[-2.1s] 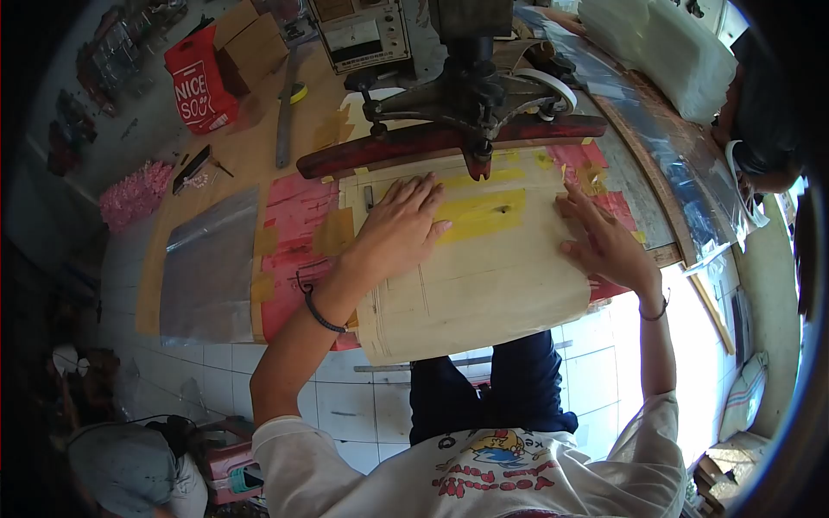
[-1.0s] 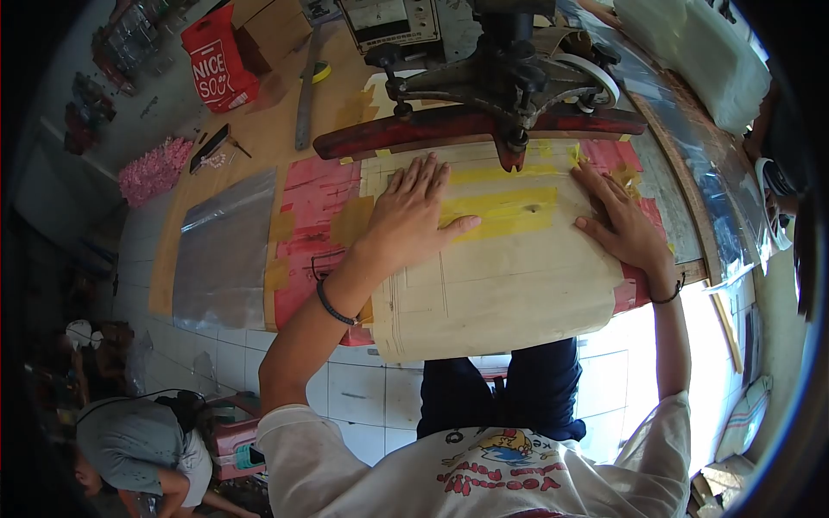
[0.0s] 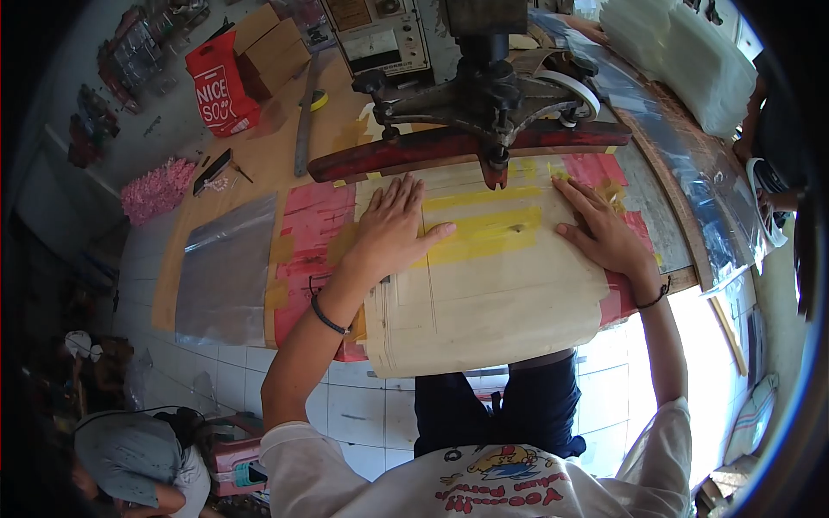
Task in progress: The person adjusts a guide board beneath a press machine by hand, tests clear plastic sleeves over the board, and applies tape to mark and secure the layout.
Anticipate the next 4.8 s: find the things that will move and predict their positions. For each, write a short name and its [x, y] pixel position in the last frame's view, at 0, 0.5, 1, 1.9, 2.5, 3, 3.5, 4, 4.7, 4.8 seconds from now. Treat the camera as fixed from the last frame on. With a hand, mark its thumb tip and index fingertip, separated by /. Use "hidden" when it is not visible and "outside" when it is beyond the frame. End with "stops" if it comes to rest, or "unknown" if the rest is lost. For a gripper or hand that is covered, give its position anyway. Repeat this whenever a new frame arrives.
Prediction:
small piece of yellow tape: [553, 172] [576, 176] [591, 159] [573, 162] [574, 164] [577, 162] [578, 159] stops
left hand: [450, 228]/[413, 177] [442, 231]/[414, 186] [441, 231]/[432, 197] [444, 240]/[446, 219] [442, 241]/[444, 219] [441, 241]/[444, 220] [441, 244]/[443, 221] [417, 229]/[416, 207] [422, 241]/[413, 201] [416, 242]/[406, 203]
right hand: [561, 230]/[556, 178] [583, 230]/[583, 184] [592, 214]/[598, 167] [590, 206]/[584, 170] [590, 210]/[584, 173] [591, 207]/[584, 170] [592, 206]/[586, 166] stops

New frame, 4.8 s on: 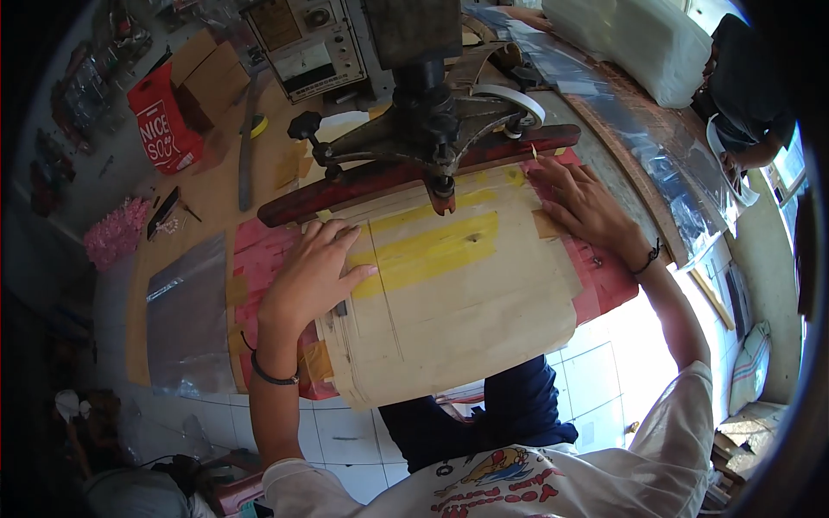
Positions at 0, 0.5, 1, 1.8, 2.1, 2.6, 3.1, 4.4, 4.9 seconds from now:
small piece of yellow tape: [534, 152] [539, 149] [534, 153] [537, 150] [537, 149] [536, 149] [523, 155] [555, 145] [546, 159]
left hand: [368, 269]/[353, 229] [352, 269]/[338, 234] [345, 278]/[330, 227] [349, 284]/[334, 225] [351, 285]/[333, 225] [352, 287]/[333, 223] [363, 264]/[327, 216] [368, 256]/[339, 231] [368, 260]/[344, 249]
right hand: [549, 204]/[542, 157] [551, 204]/[545, 153] [550, 206]/[542, 157] [550, 204]/[544, 155] [546, 206]/[543, 154] [550, 208]/[544, 155] [541, 213]/[535, 158] [567, 183]/[564, 155] [570, 178]/[565, 160]

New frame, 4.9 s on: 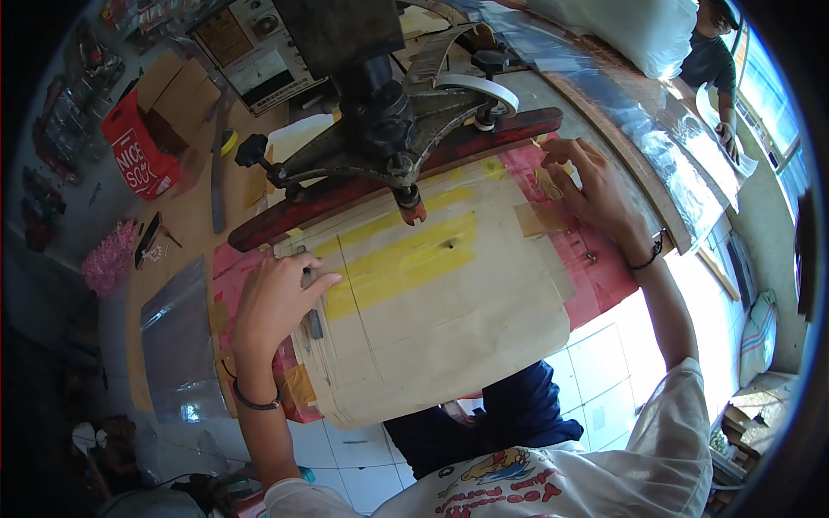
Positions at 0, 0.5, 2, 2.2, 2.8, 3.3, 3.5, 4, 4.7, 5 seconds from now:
small piece of yellow tape: [525, 148] [515, 166] hidden hidden [542, 153] [542, 161] hidden hidden hidden hidden
left hand: [337, 279]/[314, 268] [337, 281]/[317, 270] [534, 286]/[532, 219] stops
right hand: [554, 167]/[547, 146] [540, 203]/[529, 170] [546, 181]/[539, 154] [550, 177]/[543, 157] [560, 173]/[552, 155] [561, 176]/[551, 161] stops

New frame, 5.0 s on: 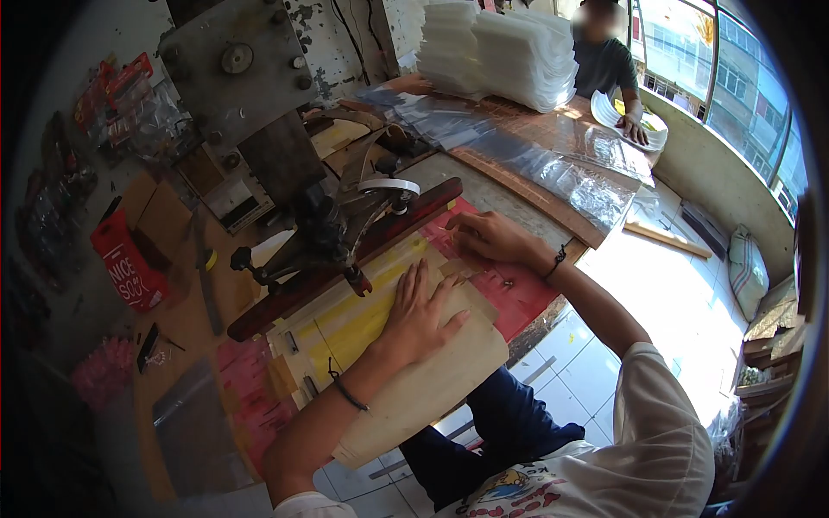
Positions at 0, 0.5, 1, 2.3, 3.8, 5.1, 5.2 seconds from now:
pink guide board with taped cream sheet: [382, 337] [369, 348] [372, 347] [383, 346] stops
small piece of yellow tape: hidden [444, 215] [446, 225] [460, 242] stops
right hand: [461, 237]/[453, 229] [459, 235]/[449, 226] [461, 230]/[450, 222] [475, 281]/[464, 246] stops

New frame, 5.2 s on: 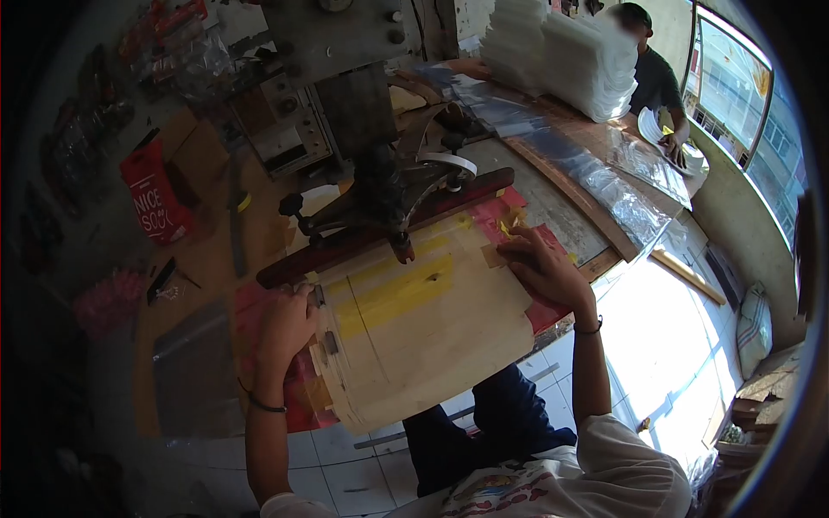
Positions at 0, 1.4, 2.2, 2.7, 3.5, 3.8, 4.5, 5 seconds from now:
small piece of yellow tape: [504, 228] [506, 227] [504, 230] [512, 231] [507, 235] [506, 233] [482, 227] [542, 205]
left hand: [310, 306]/[308, 284] [310, 307]/[307, 285] [303, 302]/[309, 283] [333, 314]/[333, 300] [455, 291]/[446, 255] [454, 292]/[445, 254] [457, 290]/[442, 259] [467, 270]/[464, 251]
right hand: [516, 266]/[513, 230] [517, 266]/[512, 231] [518, 264]/[511, 232] [521, 267]/[517, 238] [522, 265]/[515, 240] [521, 262]/[514, 238] [495, 268]/[489, 223] [540, 284]/[544, 217]

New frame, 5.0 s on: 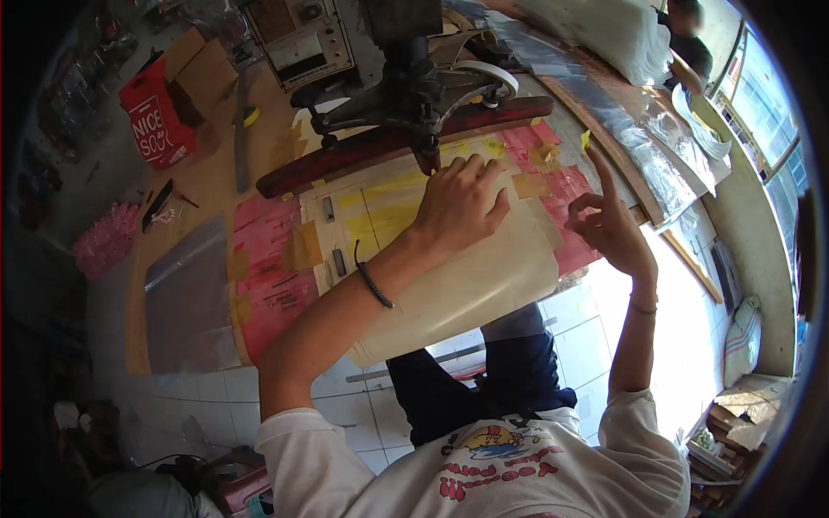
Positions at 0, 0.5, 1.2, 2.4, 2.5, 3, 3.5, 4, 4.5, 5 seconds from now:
clear plastic sleeve: hidden [590, 236] [480, 258] [448, 257] [447, 254] [452, 256] [445, 254] [449, 253] [442, 253] [440, 255]
small piece of yellow tape: [586, 140] [585, 63] [539, 157] [506, 135] [510, 133] [504, 174] [505, 184] stops
left hand: [501, 193]/[499, 173] [520, 244]/[518, 228] [510, 257]/[464, 244] [388, 250]/[373, 215] [385, 248]/[372, 216] [392, 254]/[380, 220] [394, 256]/[377, 223] [401, 259]/[383, 223] [399, 258]/[379, 223] [247, 235]/[256, 218]
right hand: [573, 223]/[586, 153] [596, 133]/[589, 73] [546, 231]/[547, 174] [499, 224]/[511, 140] [499, 221]/[513, 139] [514, 226]/[512, 176] [511, 233]/[513, 179] [513, 232]/[515, 180] [511, 229]/[516, 175] [511, 226]/[517, 177]

